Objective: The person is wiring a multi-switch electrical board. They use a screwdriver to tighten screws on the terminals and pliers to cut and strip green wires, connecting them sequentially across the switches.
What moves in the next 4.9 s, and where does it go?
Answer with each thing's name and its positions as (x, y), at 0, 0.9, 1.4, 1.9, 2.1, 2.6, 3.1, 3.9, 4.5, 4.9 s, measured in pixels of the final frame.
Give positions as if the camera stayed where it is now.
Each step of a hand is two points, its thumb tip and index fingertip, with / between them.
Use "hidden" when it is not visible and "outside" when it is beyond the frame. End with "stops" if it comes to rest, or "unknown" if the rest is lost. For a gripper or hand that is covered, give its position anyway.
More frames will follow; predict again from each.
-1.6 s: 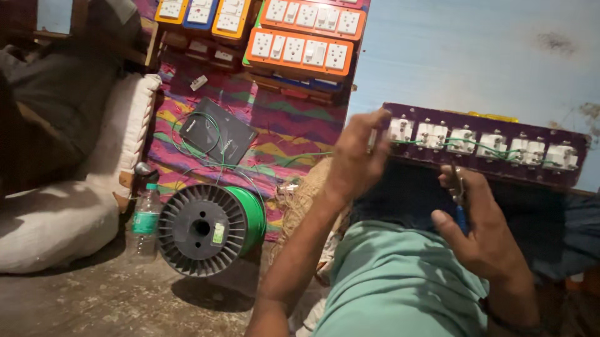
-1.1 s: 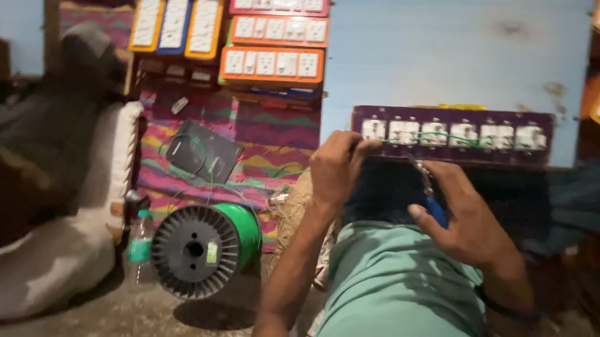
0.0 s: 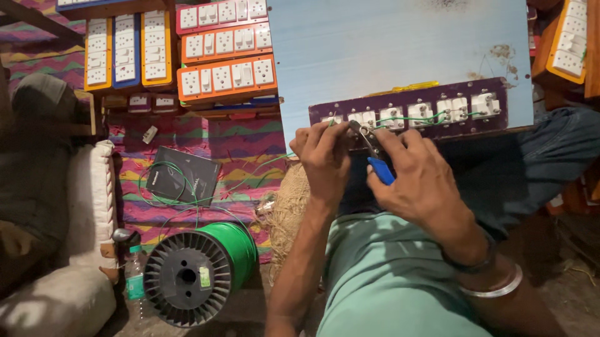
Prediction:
blue-handled cutting pliers: (376, 159) (381, 165) (389, 154) (419, 155) (393, 160) (419, 31) (427, 49) stops
yellow-handled screwdriver: (405, 88) (405, 88) (405, 88) (405, 88) (405, 88) (405, 88) (428, 95) (467, 106) (366, 129) (362, 140)
long green wire: (279, 158) (275, 156) (269, 156) (275, 159) (274, 158) (263, 162) (266, 162) (264, 160) (269, 158) (270, 163)
left hand: (350, 136)/(345, 124) (349, 141)/(348, 136) (351, 132)/(352, 130) (358, 134)/(360, 130) (346, 137)/(347, 130) (329, 137)/(320, 128) (338, 136)/(332, 126) (330, 134)/(324, 125) (333, 135)/(330, 124) (335, 135)/(327, 127)
right hand: (373, 169)/(378, 128) (383, 180)/(389, 151) (392, 174)/(387, 153) (392, 177)/(400, 147) (410, 188)/(422, 155) (414, 52)/outside (401, 79)/(405, 79) (476, 79)/(473, 68) (344, 121)/(350, 113) (344, 128)/(345, 118)

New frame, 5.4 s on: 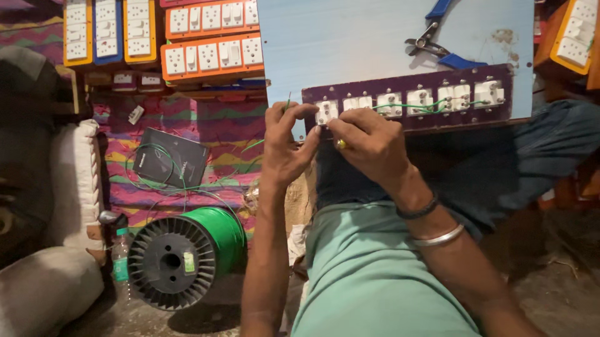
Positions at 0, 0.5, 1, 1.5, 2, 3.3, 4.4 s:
yellow-handled screwdriver: (341, 143) (336, 142) (337, 147) (345, 121) (330, 112) (319, 127) (326, 115)
long green wire: (255, 145) (251, 144) (251, 144) (251, 139) (250, 140) (238, 159) (251, 143)
left hand: (317, 130)/(311, 109) (317, 130)/(311, 109) (321, 131)/(311, 110) (324, 120)/(308, 109) (323, 121)/(312, 116) (327, 134)/(316, 130) (325, 125)/(320, 119)
right hand: (330, 124)/(324, 113) (328, 127)/(320, 115) (331, 127)/(325, 109) (345, 133)/(336, 112) (339, 105)/(339, 79) (338, 135)/(296, 98) (332, 122)/(300, 66)

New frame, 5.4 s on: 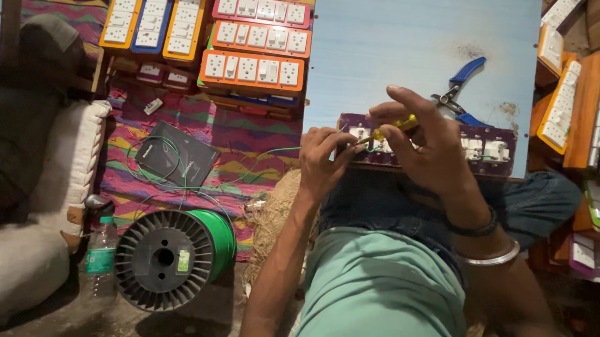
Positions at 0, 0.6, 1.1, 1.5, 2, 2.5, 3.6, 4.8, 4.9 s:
yellow-handled screwdriver: (389, 129) (365, 143) (367, 149) (371, 152) (372, 142) (584, 178) outside (599, 167) (588, 164)
long green wire: (281, 150) (285, 150) (277, 153) (281, 156) (279, 155) (350, 169) (376, 172) (398, 166) (397, 166)
left hand: (361, 146)/(353, 140) (354, 147)/(354, 141) (353, 148)/(347, 145) (359, 152)/(355, 147) (349, 148)/(350, 143) (444, 179)/(450, 170) (514, 170)/(519, 160) (501, 169)/(515, 159) (505, 168)/(511, 162)
right hand: (383, 128)/(394, 90) (364, 154)/(349, 113) (369, 149)/(356, 121) (370, 157)/(365, 101) (381, 144)/(372, 107) (593, 171)/outside outside (589, 163)/outside (589, 160)/outside

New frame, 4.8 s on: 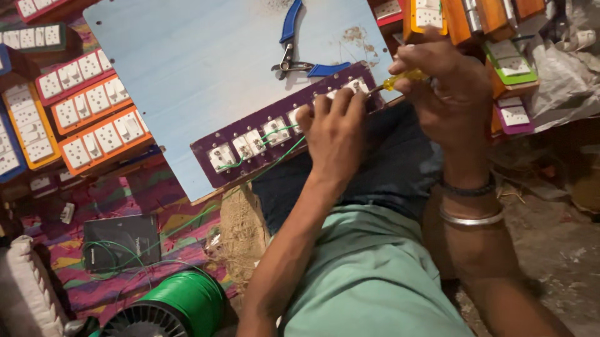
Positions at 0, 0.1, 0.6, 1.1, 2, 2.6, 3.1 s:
yellow-handled screwdriver: (397, 81) (391, 80) (392, 73) (393, 77) (396, 72) (431, 67) (421, 78)
left hand: (355, 110)/(358, 96) (360, 106)/(361, 98) (365, 95)/(363, 85) (370, 96)/(367, 94) (377, 92)/(369, 92) (373, 103)/(370, 97) (380, 94)/(374, 80)
right hand: (391, 79)/(403, 51) (393, 74)/(400, 50) (385, 59)/(400, 35) (395, 62)/(385, 31) (403, 61)/(386, 21) (449, 63)/outside (434, 69)/outside

